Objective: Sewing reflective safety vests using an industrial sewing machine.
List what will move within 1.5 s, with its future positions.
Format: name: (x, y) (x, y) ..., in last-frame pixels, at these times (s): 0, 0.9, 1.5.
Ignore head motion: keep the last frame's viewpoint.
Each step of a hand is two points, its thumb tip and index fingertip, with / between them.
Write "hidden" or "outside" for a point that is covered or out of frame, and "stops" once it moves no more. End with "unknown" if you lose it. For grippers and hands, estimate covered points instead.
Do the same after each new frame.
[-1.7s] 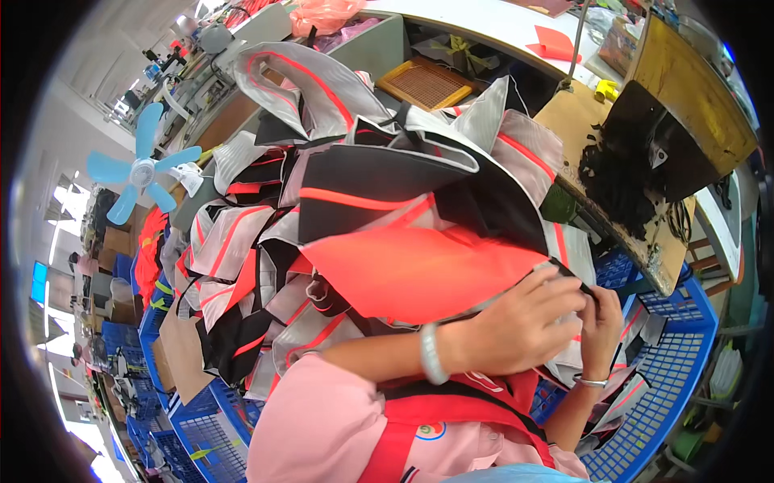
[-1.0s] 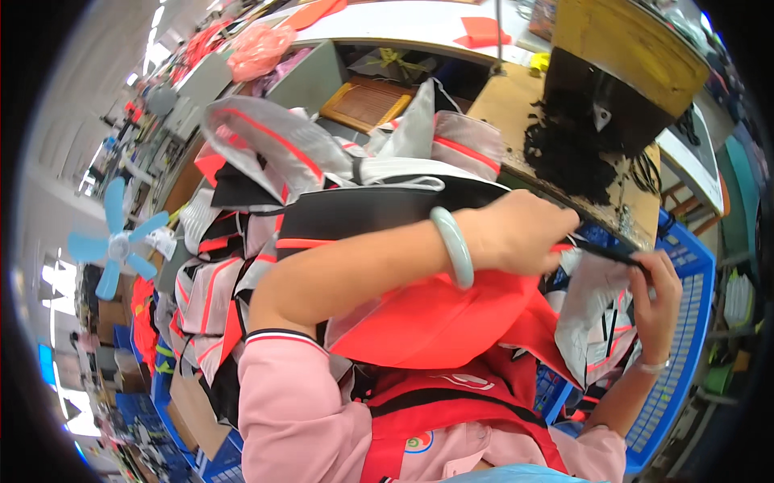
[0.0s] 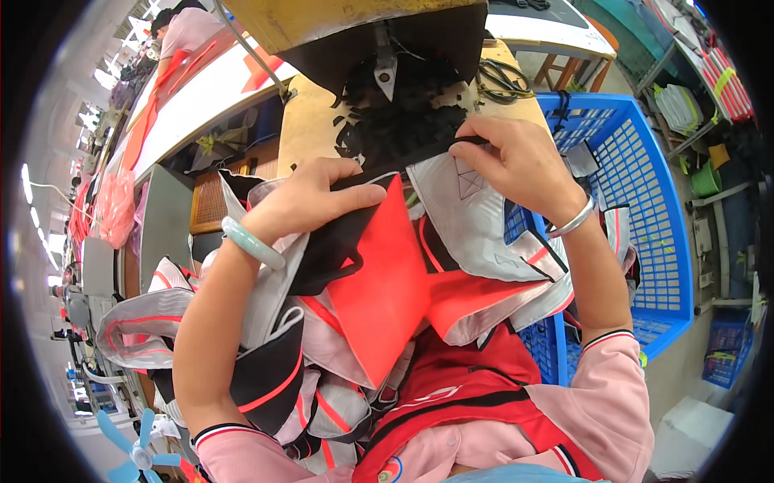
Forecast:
grey and neon-red vest panel: (484, 260) (470, 242) (524, 293)
grey, black and neon-red vest panel: (345, 272) (338, 234) (333, 259)
left hand: (377, 194)/(352, 189) (375, 127)/(345, 132) (342, 163)/(335, 164)
right hand: (463, 148)/(468, 143) (448, 103)/(457, 102) (680, 184)/(669, 167)

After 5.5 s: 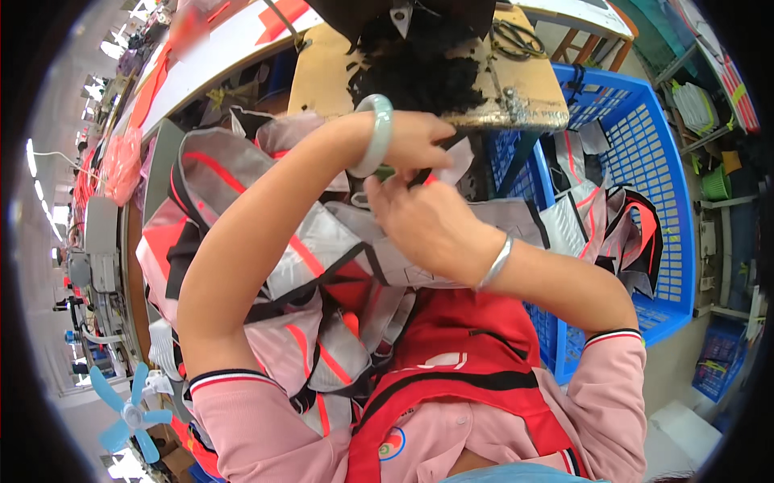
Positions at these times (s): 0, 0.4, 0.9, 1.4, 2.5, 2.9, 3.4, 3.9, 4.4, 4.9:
grey, black and neon-red vest panel: (405, 248) (424, 263) (452, 258) (437, 244) (420, 188) (423, 188) (459, 240) (471, 241) (443, 235) (458, 235)
left hand: (456, 164)/(437, 161) (404, 226)/(396, 174) (395, 261)/(381, 239) (425, 197)/(434, 194) (367, 57)/(364, 66) (359, 73)/(358, 84) (421, 214)/(421, 182) (426, 211)/(414, 184) (406, 177)/(391, 172) (422, 201)/(418, 163)
right hand: (401, 217)/(394, 202) (436, 211)/(446, 204) (506, 189)/(504, 182) (487, 172)/(485, 161) (419, 46)/(423, 48) (446, 69)/(450, 78) (505, 184)/(503, 179) (538, 160)/(535, 158) (465, 184)/(469, 172) (458, 158)/(466, 154)

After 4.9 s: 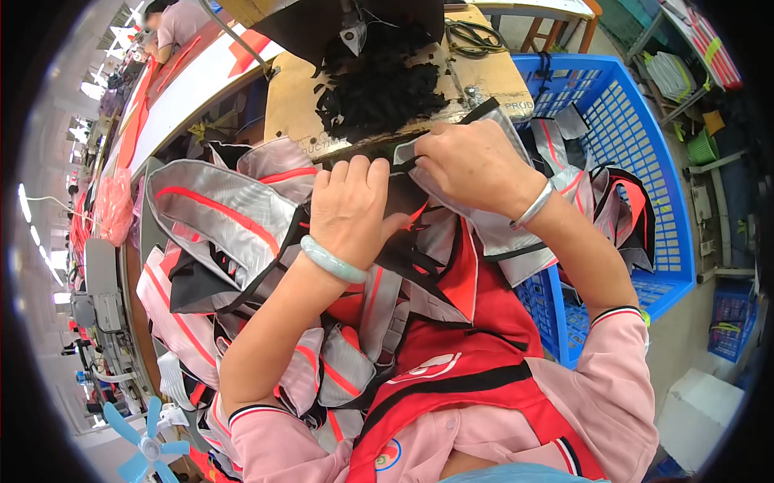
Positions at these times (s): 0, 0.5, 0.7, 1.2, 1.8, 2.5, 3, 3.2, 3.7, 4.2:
grey, black and neon-red vest panel: (435, 235) (430, 225) (424, 210) (396, 176) (390, 157) (390, 186) (440, 230) (429, 242) (448, 220) (466, 156)
grey vest panel with neon stripe: (221, 220) (221, 220) (221, 220) (221, 220) (221, 220) (221, 220) (221, 220) (221, 220) (261, 235) (248, 200)
left hand: (396, 207)/(386, 172) (395, 211)/(379, 203) (385, 166)/(362, 151) (357, 112)/(344, 105) (344, 90)/(340, 85) (351, 135)/(343, 128) (396, 188)/(386, 173) (384, 201)/(384, 196) (354, 251)/(338, 202) (332, 120)/(332, 110)
right hand: (425, 162)/(434, 157) (424, 152)/(426, 148) (422, 129)/(422, 128) (395, 82)/(405, 88) (377, 60)/(383, 69) (498, 112)/(499, 116) (383, 223)/(373, 138) (361, 216)/(366, 145) (421, 192)/(441, 175) (409, 92)/(437, 85)

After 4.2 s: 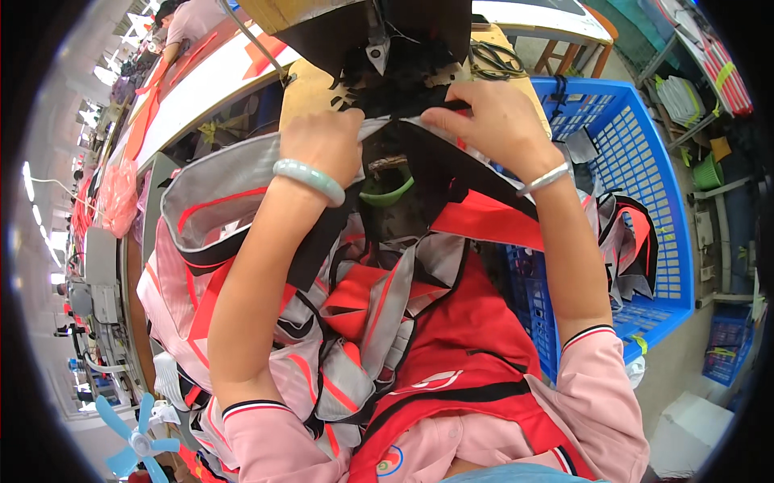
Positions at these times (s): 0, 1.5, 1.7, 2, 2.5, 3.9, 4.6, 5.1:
grey, black and neon-red vest panel: (484, 187) (611, 185) (611, 200) (611, 230) stops
grey vest panel with neon stripe: (260, 217) (288, 243) (316, 278) (338, 311) (381, 334) (378, 188) (380, 173) (407, 251)
left hand: (349, 138)/(349, 127) (350, 184)/(332, 171) (411, 242)/(399, 219) (442, 276)/(422, 275) (362, 265)/(354, 223) (358, 113)/(360, 106) (352, 94)/(347, 85) (435, 201)/(460, 189)
right hand: (431, 117)/(459, 110) (686, 84)/(683, 89) unknown

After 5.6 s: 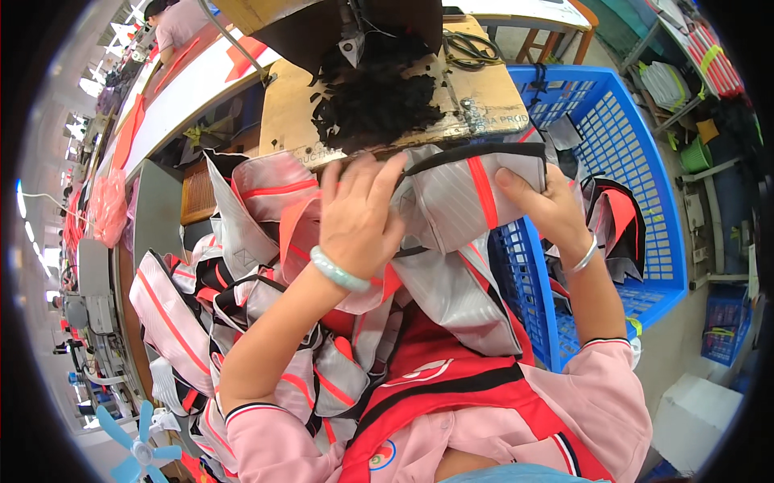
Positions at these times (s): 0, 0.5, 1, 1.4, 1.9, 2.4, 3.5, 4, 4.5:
grey vest panel with neon stripe: (429, 235) (399, 251) (362, 213) (350, 191) (349, 178) (353, 236) (432, 268) (399, 205) (395, 169)
left hand: (394, 209)/(405, 159) (380, 179)/(395, 163) (350, 127)/(356, 123) (347, 92)/(349, 93) (331, 77)/(341, 78) (384, 164)/(392, 160) (442, 239)/(423, 192) (345, 128)/(347, 128) (338, 83)/(337, 84)
right hand: (500, 178)/(488, 164) (417, 174)/(417, 153) (388, 113)/(390, 114) (379, 83)/(382, 92) (375, 66)/(375, 73) (404, 229)/(381, 207) (434, 203)/(458, 191) (401, 113)/(404, 108) (389, 72)/(391, 71)

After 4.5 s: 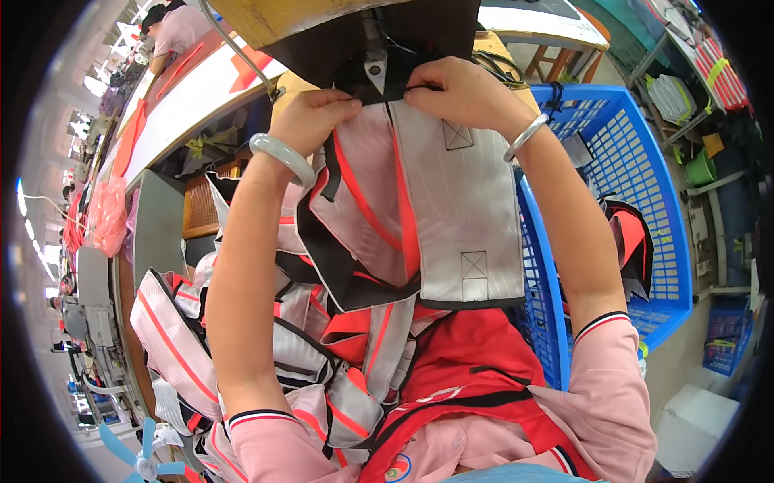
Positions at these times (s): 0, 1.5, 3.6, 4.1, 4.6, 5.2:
grey vest panel with neon stripe: (417, 205) (469, 224) hidden (596, 295) stops
grey and neon vest panel with black trim: (381, 332) (381, 332) (381, 332) (383, 345) (380, 378) (362, 401)
bunch of striped vest panels: (260, 350) (260, 350) (266, 390) (272, 400) (287, 413) (307, 435)
left hand: (357, 107)/(353, 106) (373, 128)/(378, 138) (371, 455)/(366, 428) (296, 428)/(292, 412) (206, 385)/(200, 372) (262, 425)/(244, 412)
right hand: (414, 99)/(414, 96) (486, 162)/(468, 160) unknown

